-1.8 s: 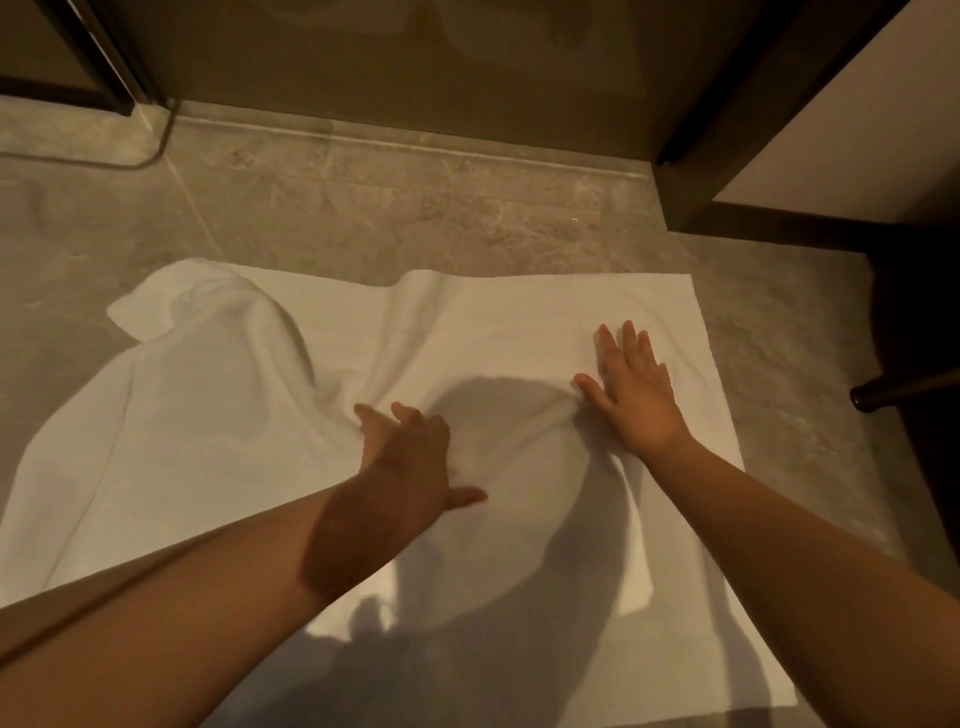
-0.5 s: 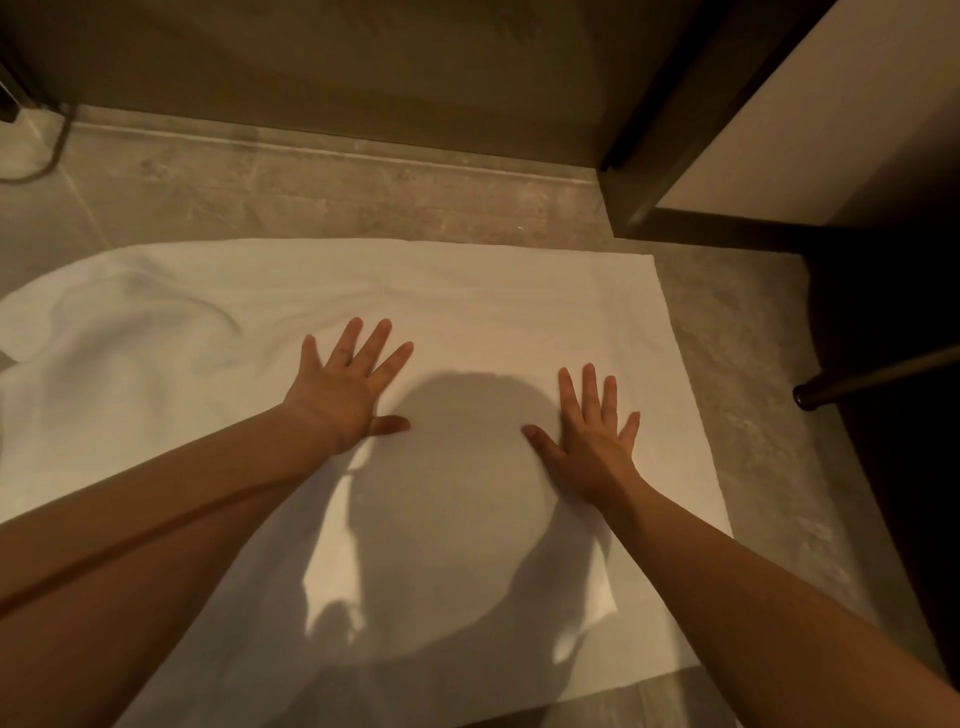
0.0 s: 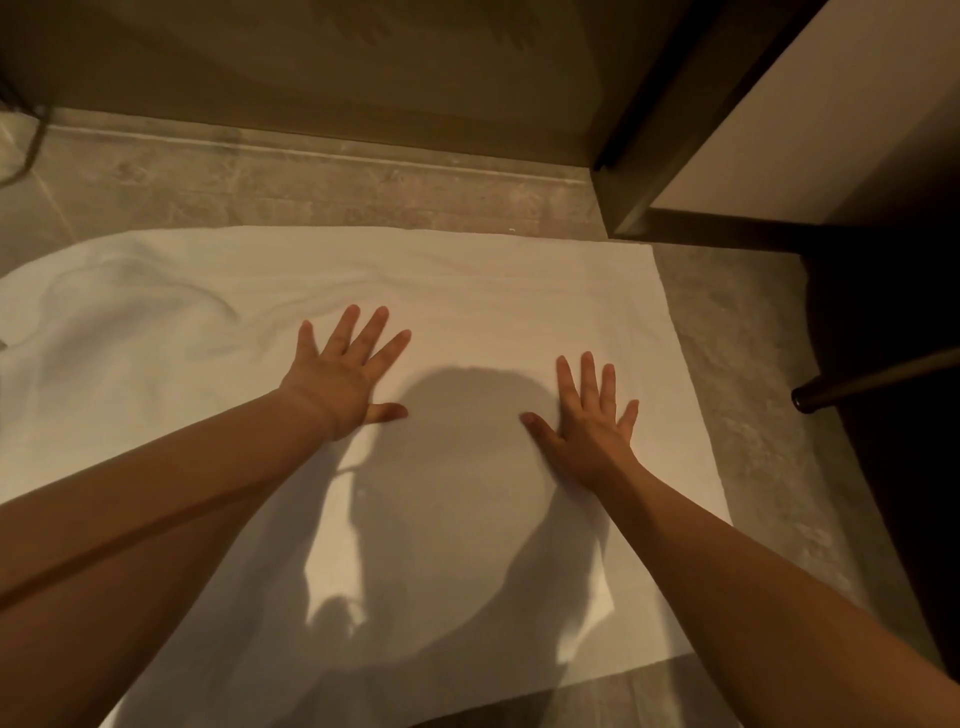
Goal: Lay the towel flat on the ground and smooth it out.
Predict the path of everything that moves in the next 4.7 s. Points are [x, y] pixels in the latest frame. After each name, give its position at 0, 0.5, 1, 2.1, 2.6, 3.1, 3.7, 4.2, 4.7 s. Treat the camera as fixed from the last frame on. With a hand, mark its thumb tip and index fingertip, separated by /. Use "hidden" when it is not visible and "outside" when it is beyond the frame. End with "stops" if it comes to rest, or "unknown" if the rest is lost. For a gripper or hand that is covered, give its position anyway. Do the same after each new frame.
white towel: [330, 423] [332, 421] [359, 435] [352, 440] [366, 440] [341, 441] [326, 440] [322, 442] [342, 433]
left hand: [407, 405]/[404, 326] [407, 396]/[404, 321] [112, 551]/[129, 451] [13, 335]/[59, 314] outside/[34, 290] [79, 354]/[70, 293] [132, 408]/[90, 320] [98, 469]/[98, 389] [112, 477]/[106, 394]
right hand: [523, 414]/[562, 357] [526, 402]/[566, 351] [251, 547]/[259, 447] [45, 641]/[44, 526] [49, 640]/[45, 523] [42, 642]/[32, 529] [38, 645]/[34, 531] [122, 553]/[167, 451] [284, 472]/[326, 400]

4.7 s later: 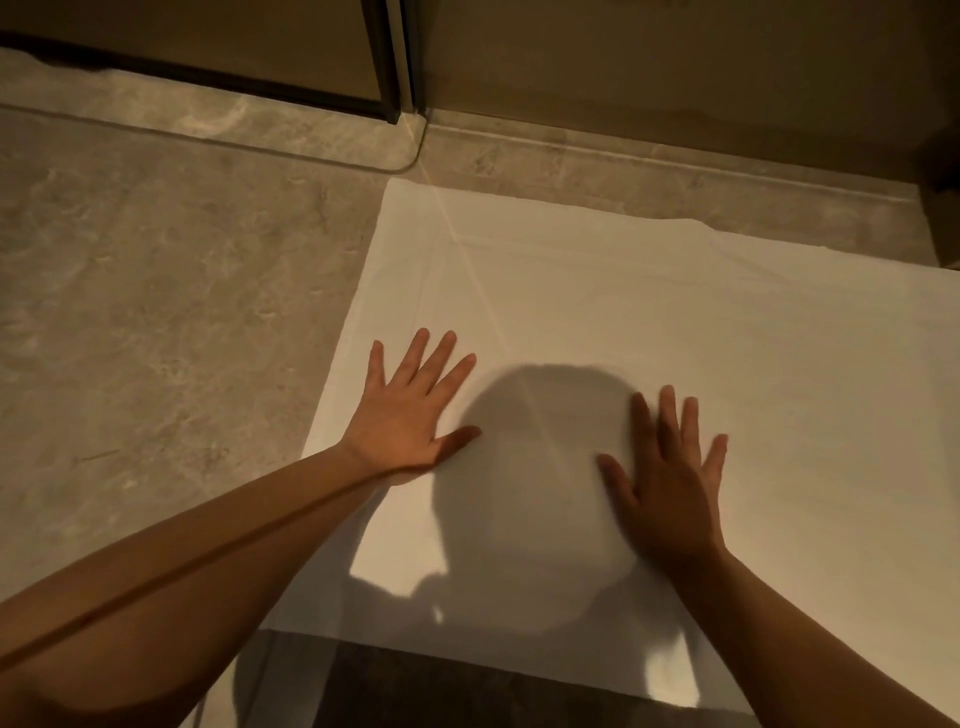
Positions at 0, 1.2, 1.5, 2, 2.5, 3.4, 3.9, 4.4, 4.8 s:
white towel: [672, 428] [663, 399] [653, 413] [655, 416] [646, 419] [683, 435] [699, 440] [696, 428] [691, 430]
left hand: [477, 421]/[469, 352] [533, 369]/[520, 311] [528, 368]/[517, 308] [723, 579]/[714, 488] [731, 601]/[718, 490] [545, 554]/[520, 456] [516, 537]/[483, 436] [503, 519]/[475, 420] [520, 538]/[493, 437]
right hand: [607, 450]/[640, 393] [634, 330]/[656, 276] [676, 408]/[693, 354] [760, 546]/[777, 479] [925, 611]/outside [792, 610]/[841, 535] [730, 548]/[776, 466] [720, 532]/[768, 454] [768, 528]/[808, 461]

